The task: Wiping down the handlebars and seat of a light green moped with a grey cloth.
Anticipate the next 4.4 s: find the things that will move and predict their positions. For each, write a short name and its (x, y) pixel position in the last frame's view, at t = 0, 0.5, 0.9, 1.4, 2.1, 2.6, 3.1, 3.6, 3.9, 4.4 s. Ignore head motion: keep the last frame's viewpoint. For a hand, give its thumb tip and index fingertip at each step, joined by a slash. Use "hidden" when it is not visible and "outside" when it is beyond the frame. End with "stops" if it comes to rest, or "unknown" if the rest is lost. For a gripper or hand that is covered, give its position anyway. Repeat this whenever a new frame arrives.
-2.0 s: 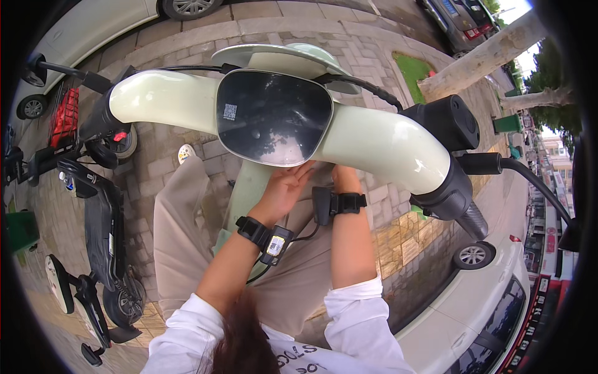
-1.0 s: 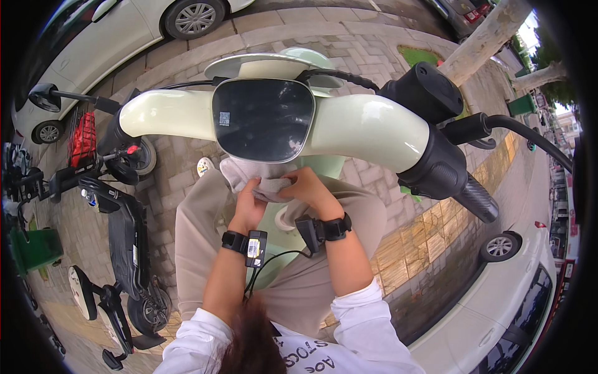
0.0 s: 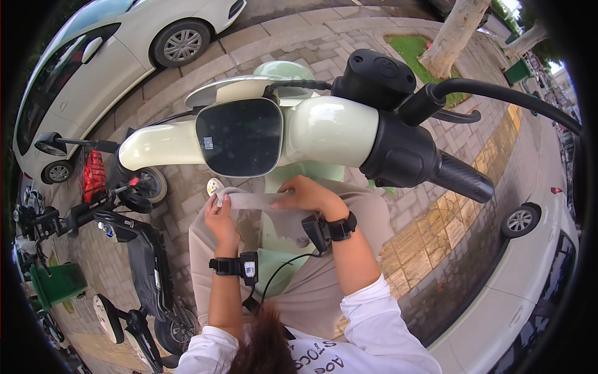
grey cloth: (254, 200) (283, 186) (292, 195) stops
left hand: (228, 196)/(230, 195) (256, 172)/(256, 168) (277, 182)/(273, 171) (277, 184)/(274, 169) (274, 170)/(273, 162) (276, 179)/(276, 169) (280, 184)/(279, 172) (278, 178)/(275, 165) (259, 170)/(254, 158) (270, 178)/(270, 167)
right hand: (280, 204)/(282, 194) (296, 161)/(300, 148) (298, 162)/(301, 149) (298, 159)/(301, 149) (294, 164)/(301, 156) (293, 163)/(300, 153) (292, 159)/(295, 155) (288, 158)/(295, 150) (293, 162)/(299, 154) (292, 175)/(297, 166)

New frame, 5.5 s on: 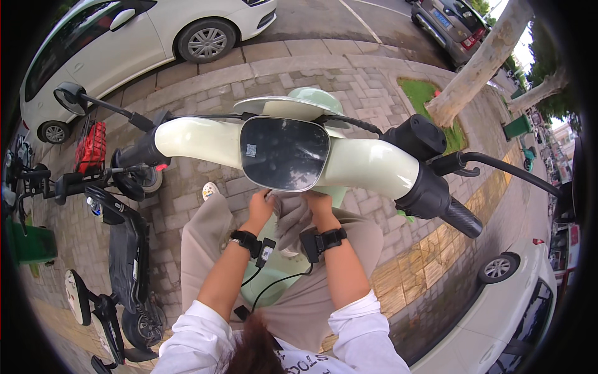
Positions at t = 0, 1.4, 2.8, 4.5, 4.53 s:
grey cloth: (292, 215) (273, 195) (291, 156) (297, 179) (305, 177)
left hand: (273, 197)/(272, 189) (225, 210)/(225, 192) (276, 179)/(276, 153) (255, 179)/(270, 159) (260, 179)/(276, 159)
right hand: (304, 192)/(303, 188) (331, 219)/(334, 203) (288, 196)/(280, 167) (275, 201)/(272, 181) (282, 203)/(279, 181)

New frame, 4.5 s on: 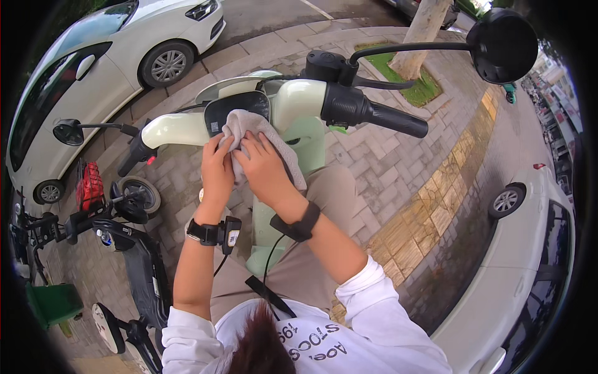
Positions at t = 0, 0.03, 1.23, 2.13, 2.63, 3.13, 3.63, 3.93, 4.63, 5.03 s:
grey cloth: (259, 142) (263, 137) (325, 138) (275, 143) (157, 136) (168, 141) (219, 163) (229, 115) (231, 121) (237, 147)
left hand: (227, 152)/(233, 132) (230, 150)/(236, 130) (285, 150)/(294, 137) (261, 152)/(266, 136) (144, 154)/(136, 135) (188, 155)/(184, 131) (206, 188)/(207, 167) (225, 134)/(225, 110) (218, 130)/(216, 112) (233, 169)/(232, 146)
right hand: (245, 164)/(239, 148) (250, 162)/(243, 145) (315, 162)/(299, 147) (287, 159)/(275, 144) (169, 156)/(156, 142) (186, 159)/(183, 140) (219, 194)/(211, 177) (230, 131)/(232, 104) (220, 129)/(221, 103) (236, 167)/(236, 141)

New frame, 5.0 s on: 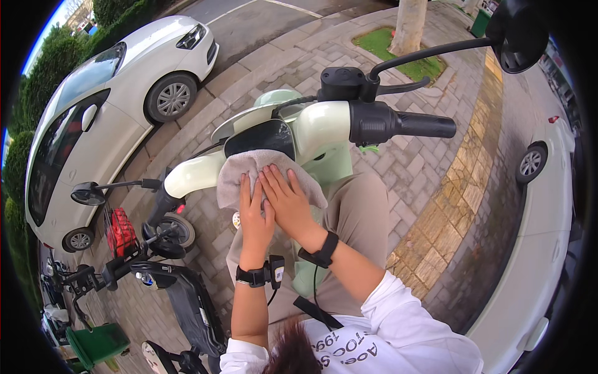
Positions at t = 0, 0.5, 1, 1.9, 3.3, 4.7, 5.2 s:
grey cloth: (265, 178) (263, 190) (310, 185) (304, 185) (260, 200) (274, 193) (301, 192)
left hand: (266, 200)/(260, 178) (258, 214)/(252, 191) (287, 185)/(283, 174) (291, 169)/(285, 170) (249, 221)/(247, 207) (257, 192)/(255, 185) (285, 191)/(287, 183)
right hand: (269, 198)/(263, 172) (262, 214)/(259, 191) (296, 193)/(293, 174) (310, 153)/(305, 137) (275, 194)/(285, 191) (290, 184)/(293, 181) (314, 165)/(321, 158)

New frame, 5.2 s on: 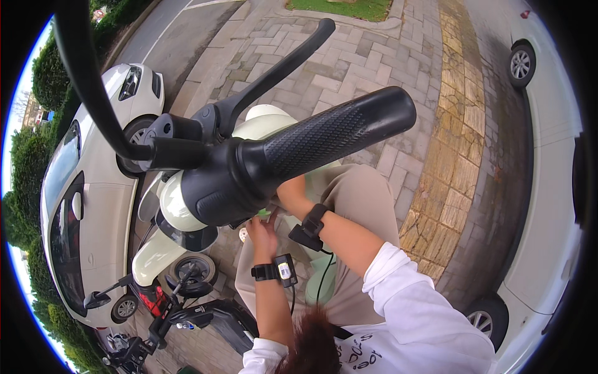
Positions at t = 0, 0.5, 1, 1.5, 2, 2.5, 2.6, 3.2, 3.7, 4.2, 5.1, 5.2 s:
grey cloth: (272, 208) (241, 223) (274, 189) (240, 233) (286, 192) (251, 228) (246, 230) (271, 204) (263, 217) (278, 193) (272, 201) (273, 201)
left hand: (256, 213)/(254, 203) (226, 233)/(227, 221) (263, 206)/(255, 199) (210, 228)/(208, 227) (257, 196)/(254, 190) (212, 226)/(209, 221) (202, 228)/(199, 221) (248, 208)/(241, 204) (225, 219)/(215, 214) (258, 201)/(242, 200) (265, 214)/(260, 208) (254, 214)/(250, 209)
right hand: (273, 173)/(277, 163) (257, 203)/(262, 198) (275, 160)/(281, 140) (243, 224)/(241, 209) (281, 150)/(284, 131) (251, 203)/(245, 186) (255, 205)/(248, 187) (263, 180)/(259, 167) (264, 201)/(253, 180) (270, 174)/(265, 162) (273, 184)/(264, 166) (278, 176)/(270, 160)

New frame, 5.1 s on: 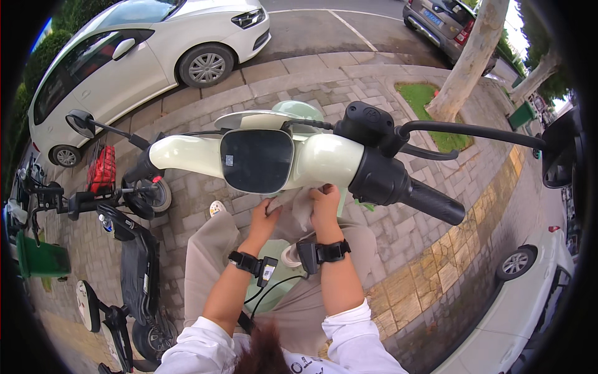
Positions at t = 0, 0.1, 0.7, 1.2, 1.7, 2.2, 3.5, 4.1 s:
grey cloth: (295, 207) (296, 207) (279, 209) (309, 205) (280, 202) (307, 209) (294, 211) (275, 207)
left hand: (279, 210)/(279, 203) (274, 203)/(274, 196) (258, 187)/(259, 186) (286, 191)/(280, 181) (223, 178)/(227, 180) (295, 210)/(297, 205) (283, 194)/(279, 182) (266, 210)/(263, 201)
right hand: (310, 197)/(314, 180) (317, 196)/(321, 180) (315, 175)/(323, 162) (344, 169)/(347, 160) (314, 176)/(320, 165) (316, 185)/(316, 175) (309, 185)/(314, 173) (296, 197)/(298, 190)

